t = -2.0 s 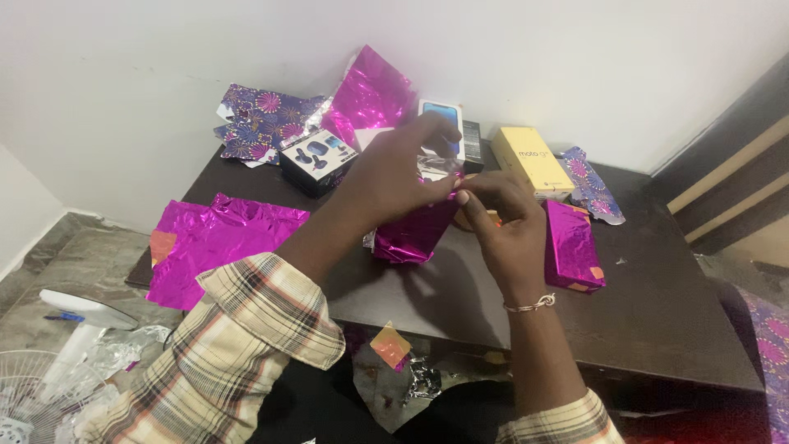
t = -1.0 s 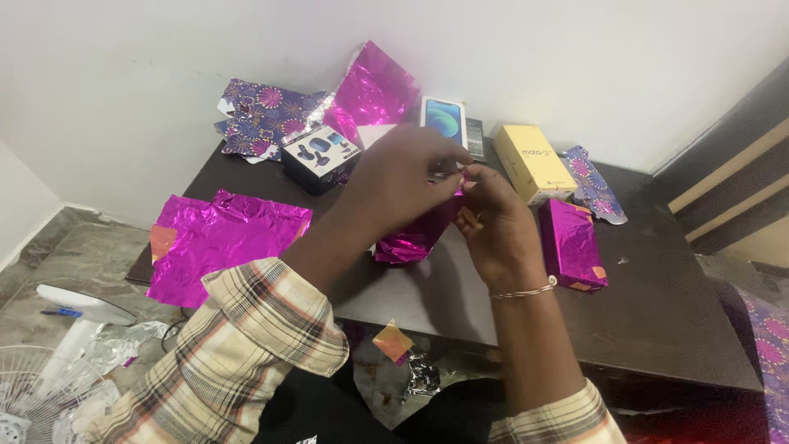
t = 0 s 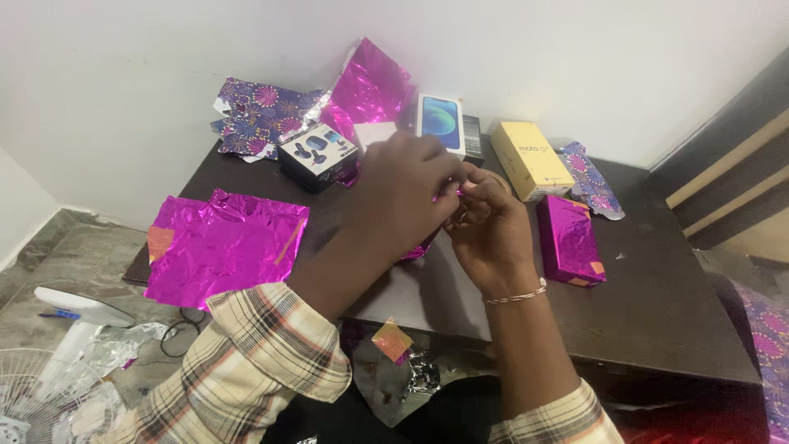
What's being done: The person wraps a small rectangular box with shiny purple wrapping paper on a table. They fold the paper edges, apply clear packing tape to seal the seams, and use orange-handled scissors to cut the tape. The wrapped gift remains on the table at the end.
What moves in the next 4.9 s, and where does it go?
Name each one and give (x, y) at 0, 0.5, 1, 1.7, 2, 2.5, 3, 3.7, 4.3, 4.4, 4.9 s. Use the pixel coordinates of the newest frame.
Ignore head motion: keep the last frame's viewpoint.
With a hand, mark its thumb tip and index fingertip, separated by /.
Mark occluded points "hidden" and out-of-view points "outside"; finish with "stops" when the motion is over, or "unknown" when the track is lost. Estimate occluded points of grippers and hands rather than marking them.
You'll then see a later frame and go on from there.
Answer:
small box wrapped in shiny purple paper: (425, 239) (425, 228) (422, 226) (420, 225) (421, 227) (427, 252) (423, 237) (418, 214) (416, 216) (417, 216) (408, 215)
left hand: (455, 190)/(459, 175) (448, 173)/(451, 154) (448, 168)/(446, 123) (449, 175)/(446, 160) (457, 179)/(463, 161) (459, 178)/(454, 165) (453, 184)/(442, 180) (414, 194)/(407, 179) (409, 204)/(408, 184) (411, 205)/(409, 187) (404, 178)/(397, 171)
right hand: (473, 186)/(454, 165) (469, 185)/(471, 176) (456, 186)/(457, 178) (461, 180)/(459, 159) (462, 179)/(450, 162) (466, 184)/(466, 163) (460, 187)/(458, 173) (449, 192)/(455, 185) (448, 190)/(453, 171) stops

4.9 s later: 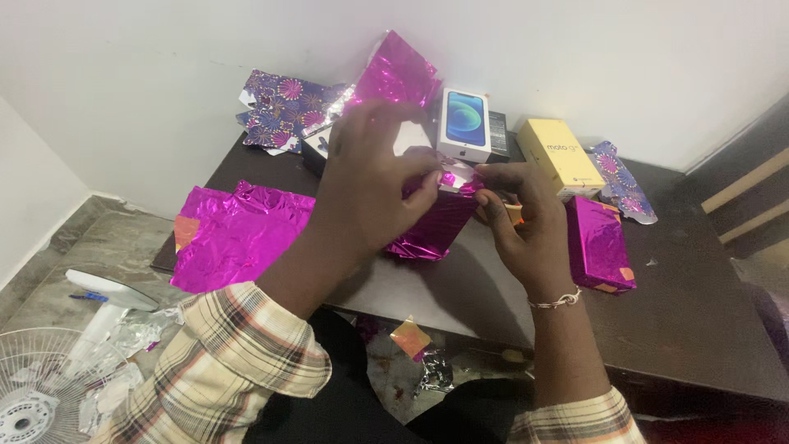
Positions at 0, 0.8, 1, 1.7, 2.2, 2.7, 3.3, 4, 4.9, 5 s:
left hand: (434, 181)/(427, 173) (435, 172)/(435, 152) (440, 172)/(441, 145) (472, 185)/(464, 167) (462, 172)/(460, 156) (428, 165)/(434, 155) (431, 174)/(421, 162) (434, 183)/(432, 168) (463, 191)/(447, 166) (462, 187)/(449, 166)
right hand: (478, 194)/(484, 172) (485, 192)/(490, 170) (484, 185)/(486, 162) (484, 189)/(488, 177) (480, 193)/(485, 188) (481, 192)/(487, 188) (481, 191)/(491, 187) (480, 187)/(506, 160) (478, 188)/(500, 145) (477, 187)/(500, 148)

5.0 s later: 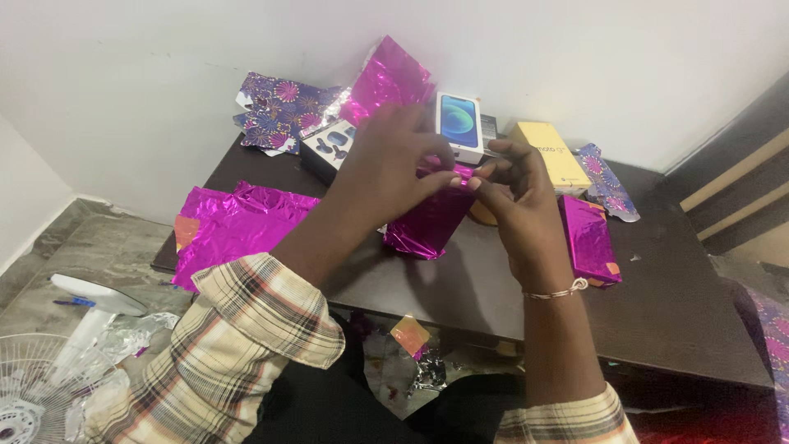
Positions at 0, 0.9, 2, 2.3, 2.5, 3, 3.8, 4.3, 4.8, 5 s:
roll of brown packing tape: (487, 211) (487, 211) (509, 189) (519, 148) (509, 138) (508, 119) (517, 109) (512, 109) (499, 117) (498, 115)
left hand: (455, 183)/(442, 163) (464, 176)/(464, 171) (462, 171)/(464, 169) (464, 161)/(506, 115) (472, 154)/(506, 120) (459, 172)/(473, 145) (461, 172)/(467, 147) (463, 173)/(468, 144) (464, 174)/(477, 138) (464, 171)/(478, 139)
right hand: (470, 183)/(491, 146) (474, 186)/(515, 132) (511, 203)/(514, 193) (506, 180)/(529, 153) (496, 181)/(508, 154) (508, 151)/(527, 150) (489, 163)/(507, 154) (491, 164)/(502, 164) (506, 162)/(509, 164) (508, 158)/(513, 162)

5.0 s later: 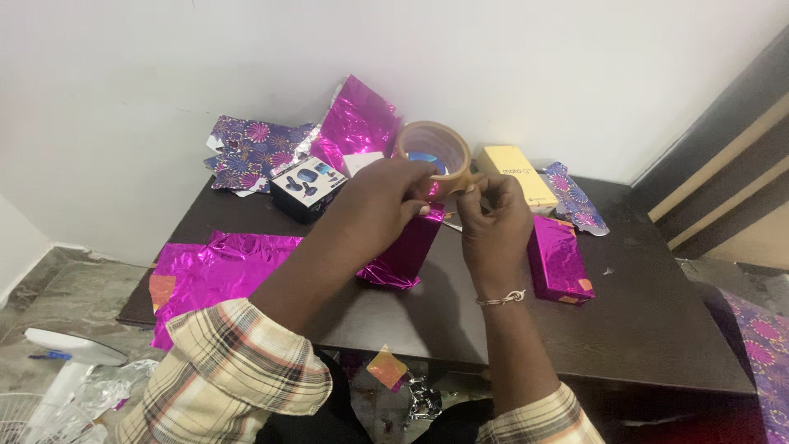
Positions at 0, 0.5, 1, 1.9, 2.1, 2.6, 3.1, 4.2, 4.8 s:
roll of brown packing tape: (432, 158) (430, 156) (437, 154) (432, 160) (439, 157) (440, 214) (441, 208) (428, 170) (432, 173)
left hand: (424, 202)/(434, 170) (425, 202)/(428, 172) (421, 201)/(436, 171) (406, 193)/(435, 155) (411, 195)/(434, 155) (414, 197)/(439, 175) (426, 204)/(436, 198) (414, 199)/(435, 190) (418, 205)/(432, 194)
right hand: (469, 184)/(475, 187) (444, 189)/(459, 184) (465, 173)/(473, 182) (468, 175)/(474, 181) (474, 166)/(473, 173) (459, 179)/(461, 156) (439, 175)/(442, 146) (437, 192)/(440, 126) (447, 195)/(454, 188)

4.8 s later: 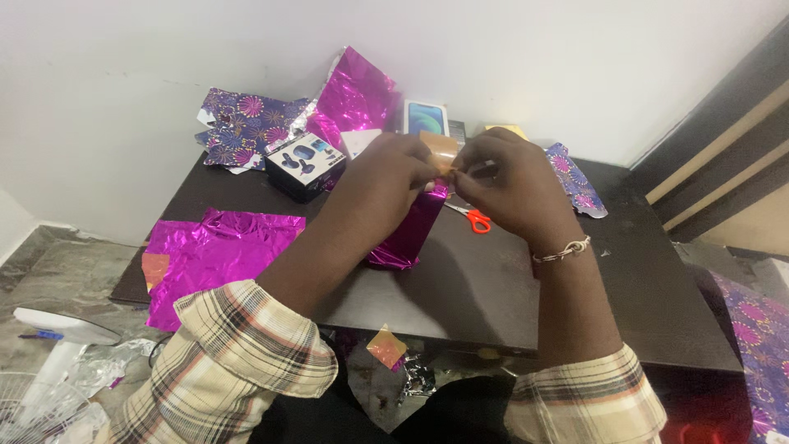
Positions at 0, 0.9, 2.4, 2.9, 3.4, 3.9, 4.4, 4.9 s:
roll of brown packing tape: (439, 152) (437, 152) (438, 154) (437, 156) (434, 155) (437, 155) (442, 197) (457, 225)
orange-handled scissors: (471, 216) (471, 216) (491, 187) (488, 186) (487, 183) (480, 186) (480, 212) (466, 225)
right hand: (454, 175)/(461, 168) (493, 163)/(493, 161) (496, 218)/(510, 180) (495, 214)/(507, 184) (488, 209)/(501, 181) (487, 202)/(494, 186) (490, 225)/(493, 212) (493, 209)/(489, 208)

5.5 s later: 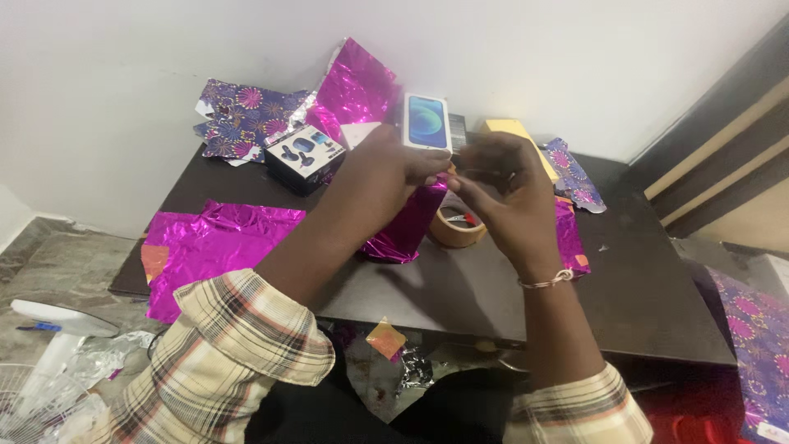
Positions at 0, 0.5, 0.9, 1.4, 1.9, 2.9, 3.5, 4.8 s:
small piece of brown tape: (449, 174) (453, 172) (457, 148) (437, 166) (456, 169) (461, 172) (449, 171) (476, 155)
left hand: (432, 176)/(448, 159) (425, 184)/(443, 172) (427, 174)/(432, 149) (429, 172)/(428, 149) (429, 182)/(429, 158) (455, 194)/(427, 164) (430, 174)/(423, 166) (430, 183)/(430, 168)
right hand: (457, 182)/(481, 148) (467, 177)/(485, 153) (470, 159)/(505, 129) (439, 188)/(462, 162) (467, 162)/(506, 115) (461, 171)/(490, 147) (483, 171)/(502, 147) (494, 150)/(498, 150)

